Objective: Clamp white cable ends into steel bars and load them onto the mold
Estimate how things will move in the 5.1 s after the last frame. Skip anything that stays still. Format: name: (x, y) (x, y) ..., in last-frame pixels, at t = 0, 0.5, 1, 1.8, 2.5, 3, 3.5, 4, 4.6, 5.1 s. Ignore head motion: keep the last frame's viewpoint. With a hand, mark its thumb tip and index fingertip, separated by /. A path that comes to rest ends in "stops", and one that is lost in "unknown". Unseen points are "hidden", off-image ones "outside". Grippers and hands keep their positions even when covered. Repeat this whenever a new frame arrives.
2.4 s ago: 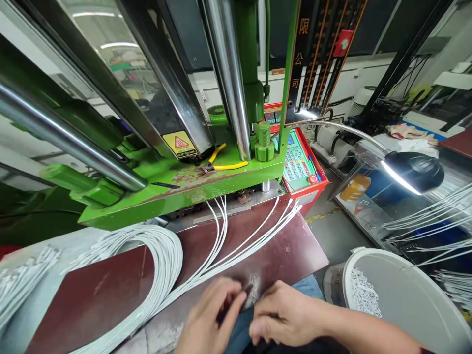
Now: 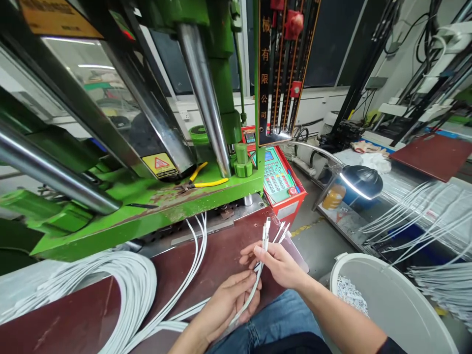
steel clamp bar: (186, 237) (186, 237) (186, 237) (186, 237) (186, 237) (186, 237) (186, 237) (217, 234) (260, 244) (258, 244)
bunch of white cables with bare plugs: (255, 280) (263, 282) (265, 275) (250, 249) (233, 255) (260, 353) (241, 329) (240, 334) (257, 318) (258, 320)
pair of white cables: (277, 239) hidden hidden (267, 251) (256, 260) (209, 302) stops
left hand: (257, 272)/(259, 288) (273, 268)/(272, 278) (274, 248)/(277, 261) (261, 225)/(264, 230) (248, 220)/(256, 226) (271, 293)/(283, 301) (244, 271)/(252, 272) (244, 273)/(248, 285) (275, 271)/(270, 286) (276, 270)/(272, 287)
right hand: (256, 248)/(242, 256) (269, 233)/(262, 224) (276, 234)/(271, 221) (281, 218)/(279, 218) (284, 226)/(283, 214) (255, 282)/(240, 276) (219, 237)/(216, 231) (229, 234)/(234, 230) (262, 242)/(251, 234) (262, 247)/(251, 236)

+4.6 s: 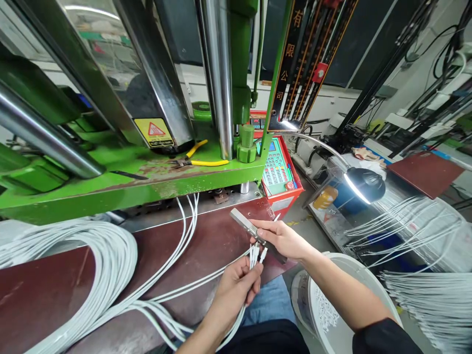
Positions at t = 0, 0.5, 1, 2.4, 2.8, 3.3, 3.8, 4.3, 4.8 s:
steel clamp bar: (255, 233) (252, 233) (258, 233) (251, 234) (259, 233) (255, 235) (253, 234) (263, 227) (262, 231)
bunch of white cables with bare plugs: (242, 305) (244, 307) (246, 296) (246, 299) (249, 294) (248, 294) (249, 294) (246, 287) (243, 290)
left hand: (265, 262)/(258, 276) (266, 261)/(260, 276) (258, 254)/(254, 268) (257, 256)/(250, 274) (249, 251)/(248, 267) (253, 254)/(246, 267) (251, 250)/(248, 260) (237, 259)/(240, 266) (237, 258)/(241, 268)

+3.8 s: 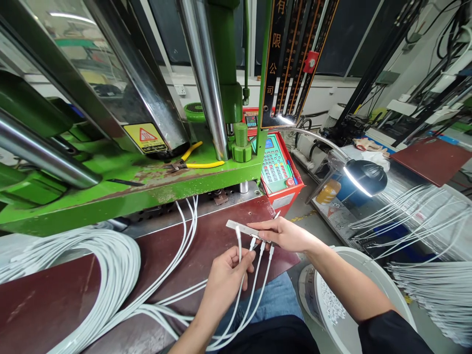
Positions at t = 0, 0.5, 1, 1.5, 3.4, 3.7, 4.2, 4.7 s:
steel clamp bar: (254, 233) (263, 226) (263, 230) (248, 222) (238, 221) stops
steel clamp bar: hidden hidden hidden hidden (182, 181) (177, 234) (161, 270) (173, 271)
bunch of white cables with bare plugs: (249, 295) (246, 288) (243, 292) (235, 291) (231, 297) stops
bunch of white cables with molded plugs: (187, 236) (187, 236) (187, 236) (187, 236) (161, 239) (187, 301) outside outside
white plastic sprue: hidden hidden hidden hidden (179, 185) (183, 238) (185, 270) (195, 268)
left hand: (252, 250)/(250, 260) (238, 260)/(242, 266) (238, 258)/(243, 267) (234, 253)/(237, 266) (186, 222)/(198, 221) (135, 251)/(174, 246) (140, 257)/(167, 256) (158, 259)/(179, 260)
right hand: (258, 235)/(246, 226) (262, 226)/(252, 219) (260, 229)/(250, 222) (251, 232)/(238, 223) (196, 166)/(199, 173) (214, 193)/(208, 208) (213, 271)/(190, 251) (222, 266)/(205, 241)

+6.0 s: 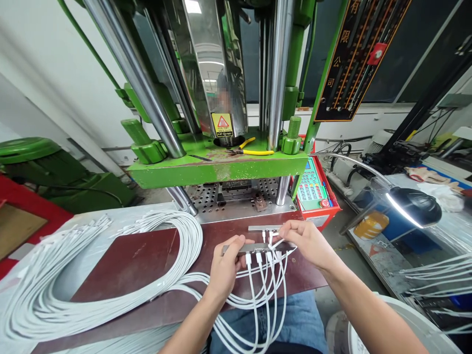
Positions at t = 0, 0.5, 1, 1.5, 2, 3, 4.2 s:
steel clamp bar: (270, 228) (270, 228) (270, 228) (270, 228) (270, 228) (270, 228) (264, 217)
steel clamp bar: (257, 248) (271, 246) (262, 243) (271, 242) (253, 224) (250, 215) hidden
bunch of white cables with bare plugs: (270, 285) (270, 285) (270, 285) (270, 285) (270, 285) (270, 285) (268, 268)
bunch of white cables with molded plugs: (265, 303) (270, 300) (263, 295) (272, 292) (261, 274) (181, 235) hidden
white plastic sprue: (277, 248) (289, 246) (356, 241) hidden hidden hidden hidden
left hand: (246, 236)/(253, 244) (248, 232)/(256, 241) (243, 233)/(249, 238) (256, 229)/(263, 237) (257, 237)/(270, 238) (158, 207)/(155, 227) (249, 216)/(249, 210)
right hand: (279, 232)/(279, 240) (301, 236)/(296, 244) (373, 236)/(370, 240) (368, 264)/(364, 266) (257, 227)/(255, 228) (252, 216)/(255, 212) (270, 218)/(265, 215)

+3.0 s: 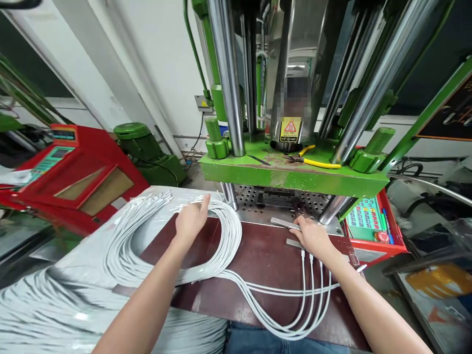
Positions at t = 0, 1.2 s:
steel clamp bar: (305, 247) (305, 233)
left hand: (212, 197)/(206, 215) (297, 231)/(296, 223)
right hand: (292, 228)/(296, 224) (323, 242)/(314, 235)

